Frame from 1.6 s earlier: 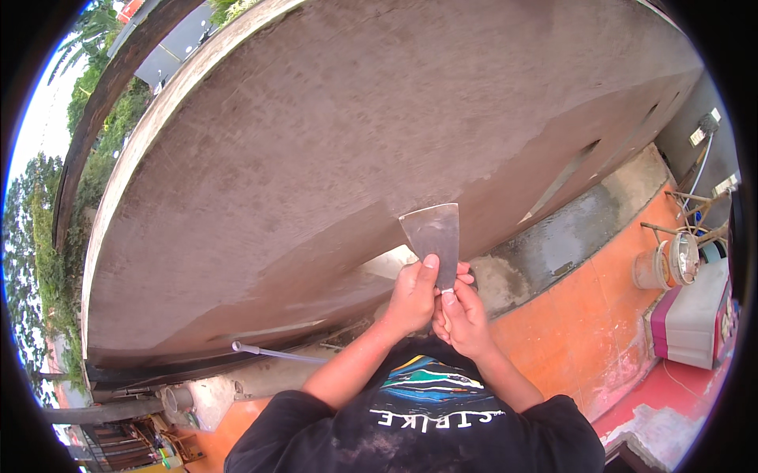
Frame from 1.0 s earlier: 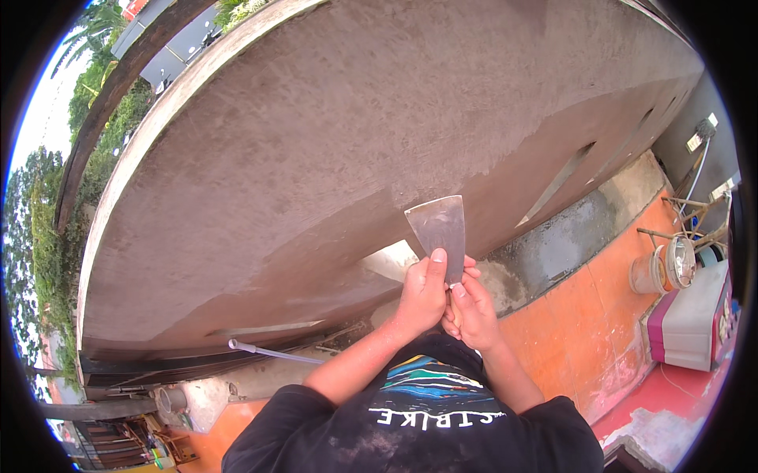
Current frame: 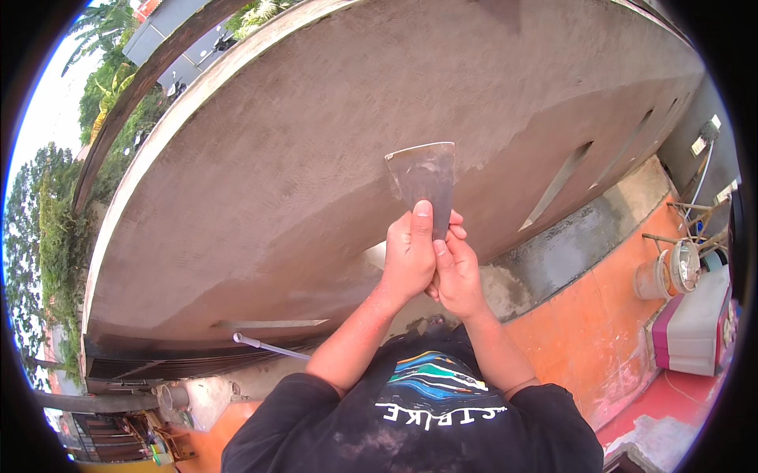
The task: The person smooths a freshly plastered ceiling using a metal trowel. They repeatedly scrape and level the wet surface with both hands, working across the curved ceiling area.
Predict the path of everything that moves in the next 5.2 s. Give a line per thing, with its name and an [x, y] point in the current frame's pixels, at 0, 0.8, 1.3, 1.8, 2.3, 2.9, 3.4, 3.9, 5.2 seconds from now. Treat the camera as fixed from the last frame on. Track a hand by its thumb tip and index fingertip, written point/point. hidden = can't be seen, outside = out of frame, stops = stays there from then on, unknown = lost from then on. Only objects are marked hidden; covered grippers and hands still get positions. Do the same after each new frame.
metal putty knife: [426, 183] [430, 198] [422, 189] [431, 209] [428, 205] [429, 199] [432, 203] [436, 216] [436, 181]
left hand: [424, 210]/[454, 229] [422, 219]/[455, 239] [415, 213]/[451, 233] [420, 220]/[454, 243] [418, 216]/[456, 238] [416, 212]/[454, 237] [420, 214]/[457, 240] [424, 227]/[460, 253] [417, 207]/[458, 234]
right hand: [440, 244]/[422, 246] [441, 258]/[424, 257] [438, 250]/[418, 250] [440, 256]/[419, 257] [440, 254]/[420, 255] [438, 253]/[417, 250] [441, 258]/[421, 251] [444, 268]/[423, 264] [444, 250]/[422, 240]

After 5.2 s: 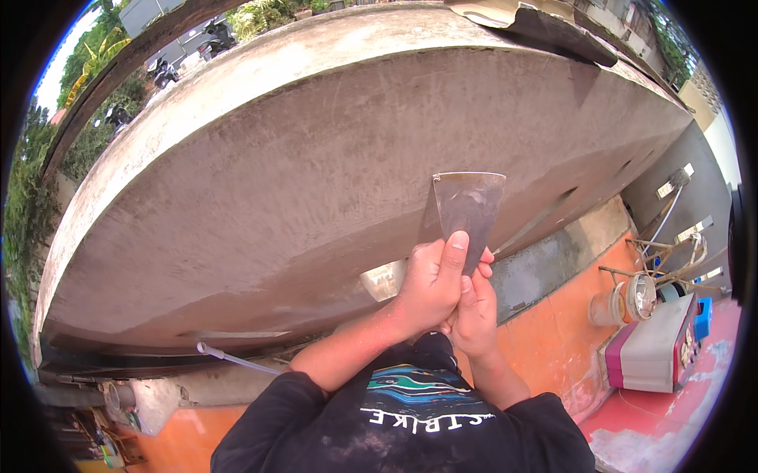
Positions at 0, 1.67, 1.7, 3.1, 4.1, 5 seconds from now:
metal putty knife: [468, 215] [457, 246] [456, 247] [459, 241] [464, 233] [459, 228]
left hand: [456, 240]/[480, 266] [448, 260]/[471, 283] [449, 259]/[472, 282] [452, 252]/[476, 275] stops
right hand: [468, 281]/[442, 268] [456, 296]/[436, 298] [457, 294]/[437, 297] [461, 289]/[438, 282] stops

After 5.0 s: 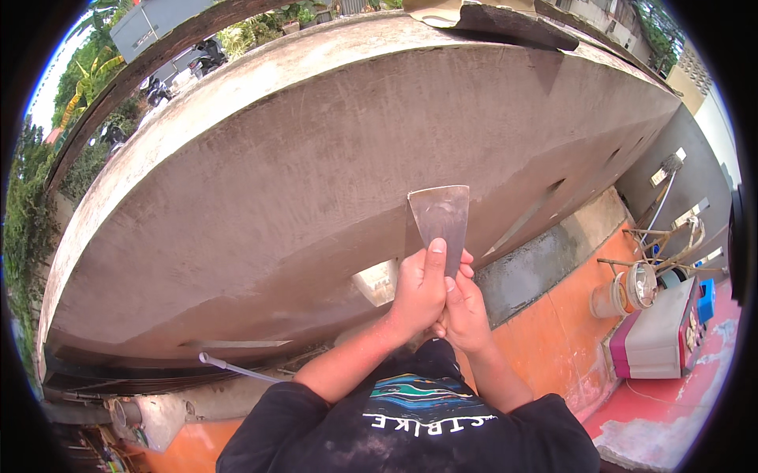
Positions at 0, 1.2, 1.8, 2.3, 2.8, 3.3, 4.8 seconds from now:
metal putty knife: [443, 223] [433, 245] [435, 257] [428, 255] [420, 243] [429, 254] [426, 249]
left hand: [436, 244]/[463, 266] [431, 253]/[454, 272] [434, 267]/[456, 279] [429, 263]/[451, 276] [423, 255]/[452, 264] [430, 264]/[454, 276] [429, 258]/[453, 270]
right hand: [447, 280]/[427, 280] [439, 283]/[421, 290] [445, 308]/[431, 308] [441, 309]/[428, 307] [431, 302]/[425, 306] [441, 308]/[432, 311] [437, 302]/[431, 306]

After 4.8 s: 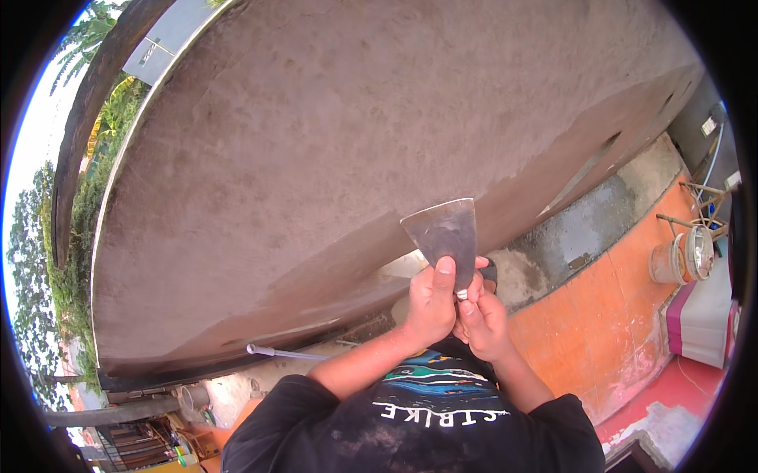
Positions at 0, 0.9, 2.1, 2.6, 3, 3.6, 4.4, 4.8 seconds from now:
metal putty knife: [448, 240] [447, 241] [447, 241] [446, 232] [453, 241] [453, 234] [449, 231] [449, 222]

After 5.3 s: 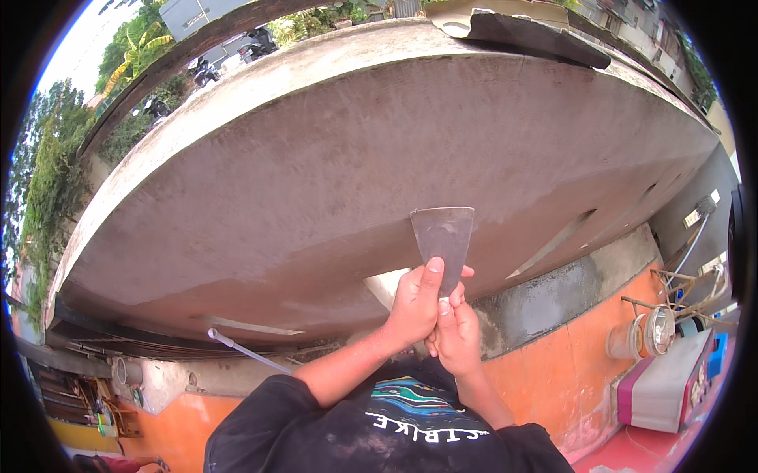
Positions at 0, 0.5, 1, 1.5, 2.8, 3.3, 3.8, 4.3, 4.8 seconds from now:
metal putty knife: [443, 245] [445, 256] [451, 239] [446, 238] [448, 221] [437, 241] [442, 251] [450, 229] [448, 237]

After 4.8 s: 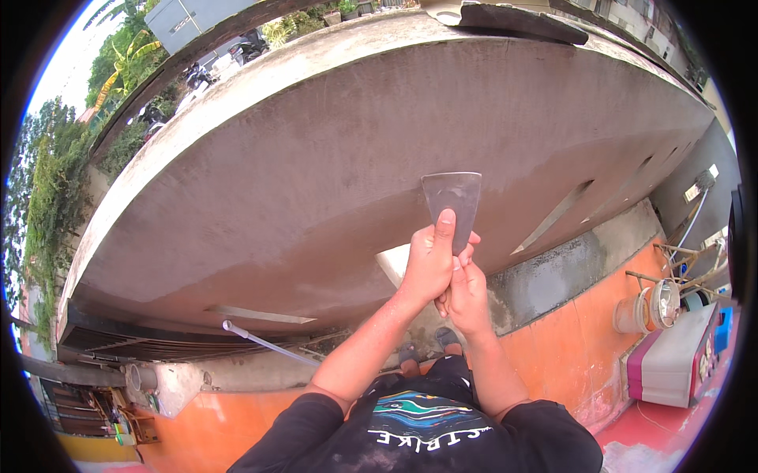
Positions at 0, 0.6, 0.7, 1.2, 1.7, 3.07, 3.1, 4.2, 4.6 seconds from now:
metal putty knife: [452, 206] [450, 224] [451, 221] [448, 226] [455, 202] [449, 227] [448, 227] [449, 210] [446, 227]
left hand: [443, 213]/[469, 244] [447, 224]/[468, 258] [446, 227]/[469, 258] [446, 215]/[468, 250] [446, 213]/[470, 250] [442, 230]/[467, 258] [441, 229]/[466, 257] [438, 222]/[458, 237] [438, 236]/[455, 245]
right hand: [458, 262]/[442, 275] [456, 271]/[448, 288] [457, 274]/[449, 291] [451, 264]/[443, 279] [458, 264]/[441, 273] [461, 275]/[446, 285] [460, 274]/[445, 286] [445, 209]/[425, 233] [442, 220]/[425, 244]

